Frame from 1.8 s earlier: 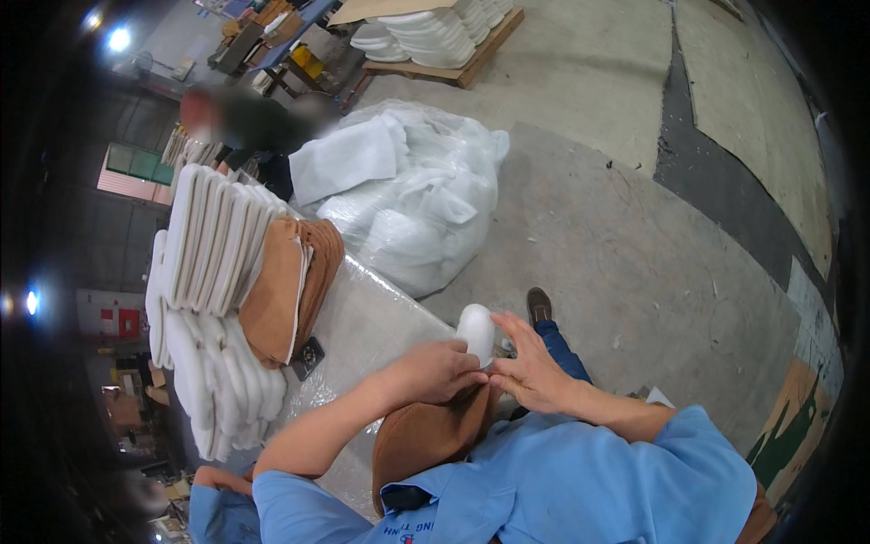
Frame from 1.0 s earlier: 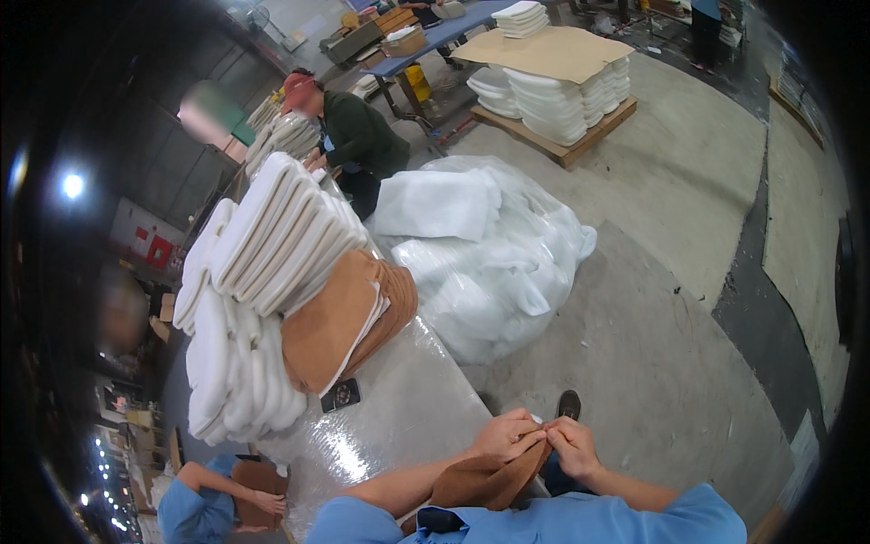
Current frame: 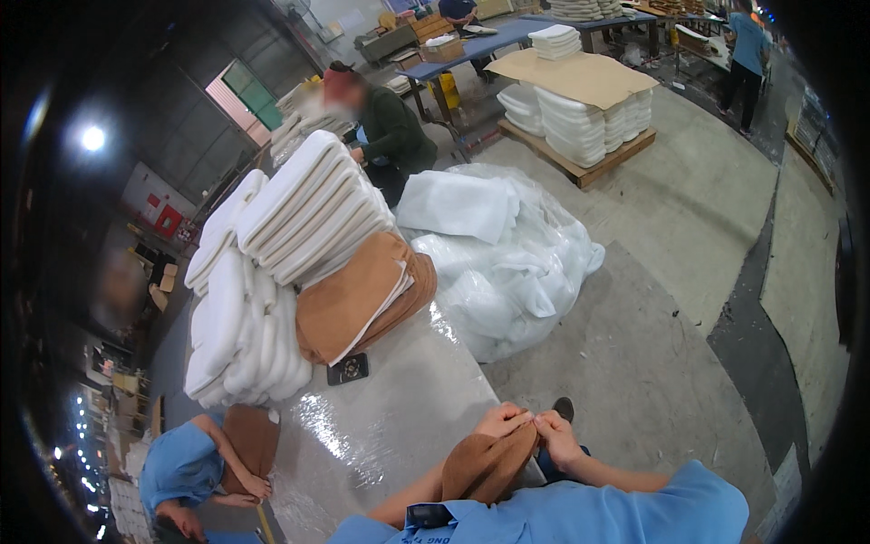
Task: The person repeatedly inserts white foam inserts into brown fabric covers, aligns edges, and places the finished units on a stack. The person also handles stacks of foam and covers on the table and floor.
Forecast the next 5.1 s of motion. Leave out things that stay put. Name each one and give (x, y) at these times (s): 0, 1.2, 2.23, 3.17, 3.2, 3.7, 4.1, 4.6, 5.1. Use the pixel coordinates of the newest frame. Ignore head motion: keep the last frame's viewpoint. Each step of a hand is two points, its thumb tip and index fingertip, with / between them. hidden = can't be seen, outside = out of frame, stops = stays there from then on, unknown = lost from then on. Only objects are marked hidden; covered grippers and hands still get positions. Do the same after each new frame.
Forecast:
brown fabric cover: (484, 466) (471, 480) (488, 497) (494, 501) (495, 500) (453, 498) (411, 435) (434, 402) (443, 412)
white foam insert: hidden (535, 421) (523, 444) (534, 436) (533, 434) (434, 452) (344, 456) (347, 382) (402, 346)
left hand: (531, 416)/(530, 418) (540, 424)/(530, 432) (515, 429)/(508, 442) (461, 460)/(457, 462) (455, 459)/(451, 461) (456, 534)/(452, 527) (397, 460)/(407, 452) (386, 417)/(400, 404) (415, 372)/(413, 371)
right hand: (535, 419)/(530, 425) (554, 409)/(542, 426) (549, 418)/(542, 431) (544, 422)/(540, 428) (543, 420)/(541, 426) (493, 487)/(451, 460) (445, 452)/(439, 423) (483, 434)/(482, 408) (431, 465)/(453, 426)

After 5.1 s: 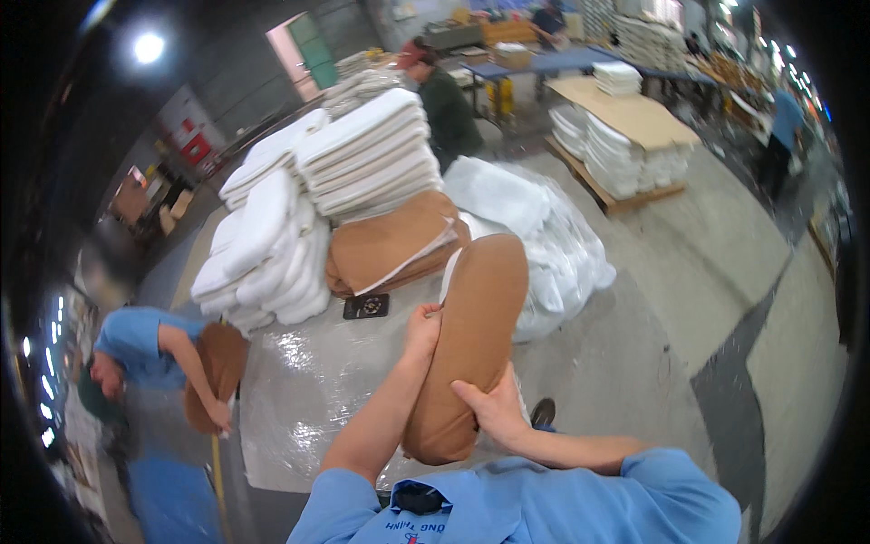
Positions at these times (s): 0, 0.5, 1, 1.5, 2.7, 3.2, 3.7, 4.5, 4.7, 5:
brown fabric cover: (469, 347) (475, 412) (483, 415) (521, 431) (524, 410) (520, 415) (524, 406) (513, 403) (518, 403) (511, 410)
white foam insert: (449, 276) (531, 359) (529, 358) (532, 372) (538, 361) (523, 356) (504, 350) (499, 356) stops
left hand: (445, 311)/(442, 311) (477, 391)/(482, 388) (492, 372)/(499, 379) (507, 375)/(509, 384) (519, 366)/(518, 371) (509, 359)/(509, 370) (504, 359)/(502, 363) (506, 364)/(503, 364) (509, 367)/(506, 365) (501, 372)/(501, 372)
right hand: (459, 382)/(482, 354) (500, 423)/(495, 425) (544, 365)/(520, 371) (554, 368)/(530, 385) (553, 359)/(547, 370) (526, 359)/(523, 355) (523, 352)/(514, 355) (517, 356)/(508, 365) (515, 360)/(511, 366) (508, 351)/(510, 356)

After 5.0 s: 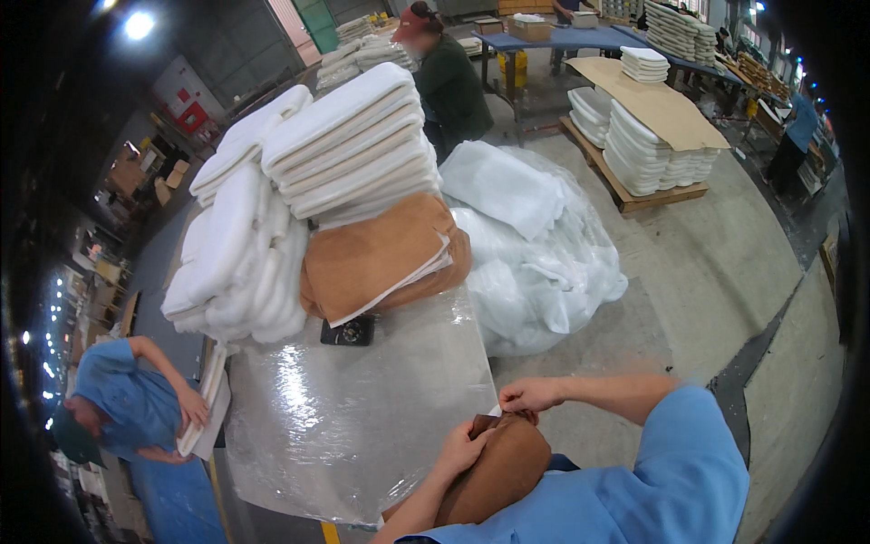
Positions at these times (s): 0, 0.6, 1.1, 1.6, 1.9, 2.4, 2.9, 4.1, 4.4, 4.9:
brown fabric cover: (498, 471) (482, 463) (481, 465) (500, 461) (510, 466) (518, 468) (523, 468) (526, 448) (525, 447) (511, 453)
white foam insert: (495, 411) (504, 406) (503, 407) (512, 400) (515, 403) (516, 409) (524, 413) (505, 402) (511, 398) (516, 399)
left hand: (491, 428)/(492, 424) (486, 424)/(493, 423) (478, 425)/(484, 433) (484, 412)/(487, 418) (488, 415)/(495, 422) (494, 407)/(492, 417) (511, 396)/(508, 405) (521, 420)/(518, 411) (514, 414)/(514, 408) (508, 405)/(506, 409)
right hand: (502, 406)/(505, 410) (524, 413)/(508, 425) (520, 414)/(497, 420) (538, 399)/(508, 411) (540, 406)/(513, 417) (541, 430)/(522, 441) (530, 444)/(515, 454) (529, 405)/(524, 412) stops

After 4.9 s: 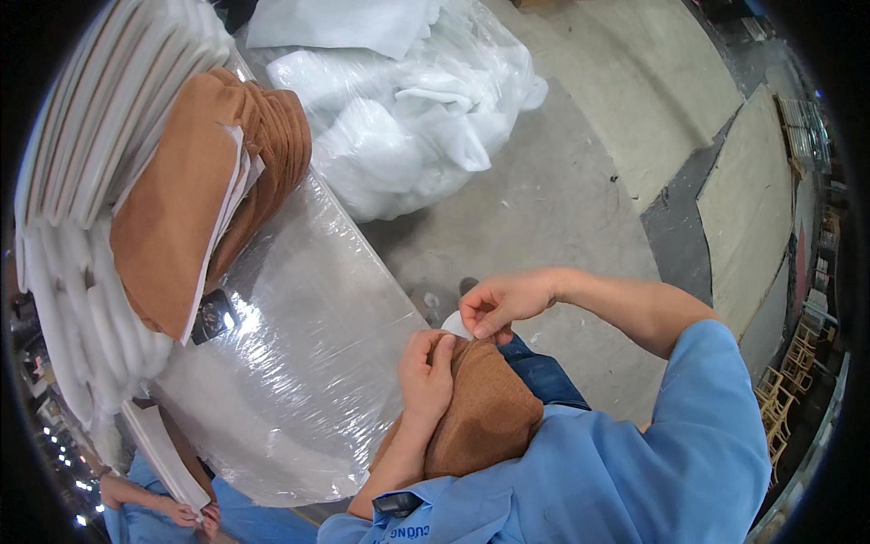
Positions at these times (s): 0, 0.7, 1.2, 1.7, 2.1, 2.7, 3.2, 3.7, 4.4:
brown fabric cover: (480, 412) (501, 407) (501, 403) (507, 403) (501, 379) (470, 364) (458, 423) (449, 424) (308, 408)
white foam insert: (457, 325) (487, 315) (486, 311) (491, 312) hidden hidden hidden (355, 456) (217, 256)
left hand: (449, 339)/(448, 341) (483, 322)/(476, 335) (475, 307)/(467, 326) (481, 308)/(472, 326) (472, 296)/(466, 310) (430, 342)/(422, 354) (367, 432)/(365, 427) (435, 452)/(440, 437) (407, 415)/(410, 403)
right hand: (475, 333)/(479, 332) (499, 315)/(502, 320) (489, 308)/(491, 315) (490, 307)/(494, 315) (473, 297)/(477, 303) (451, 285)/(451, 290) (488, 286)/(480, 283) (501, 353)/(471, 309) (439, 421)/(414, 389)

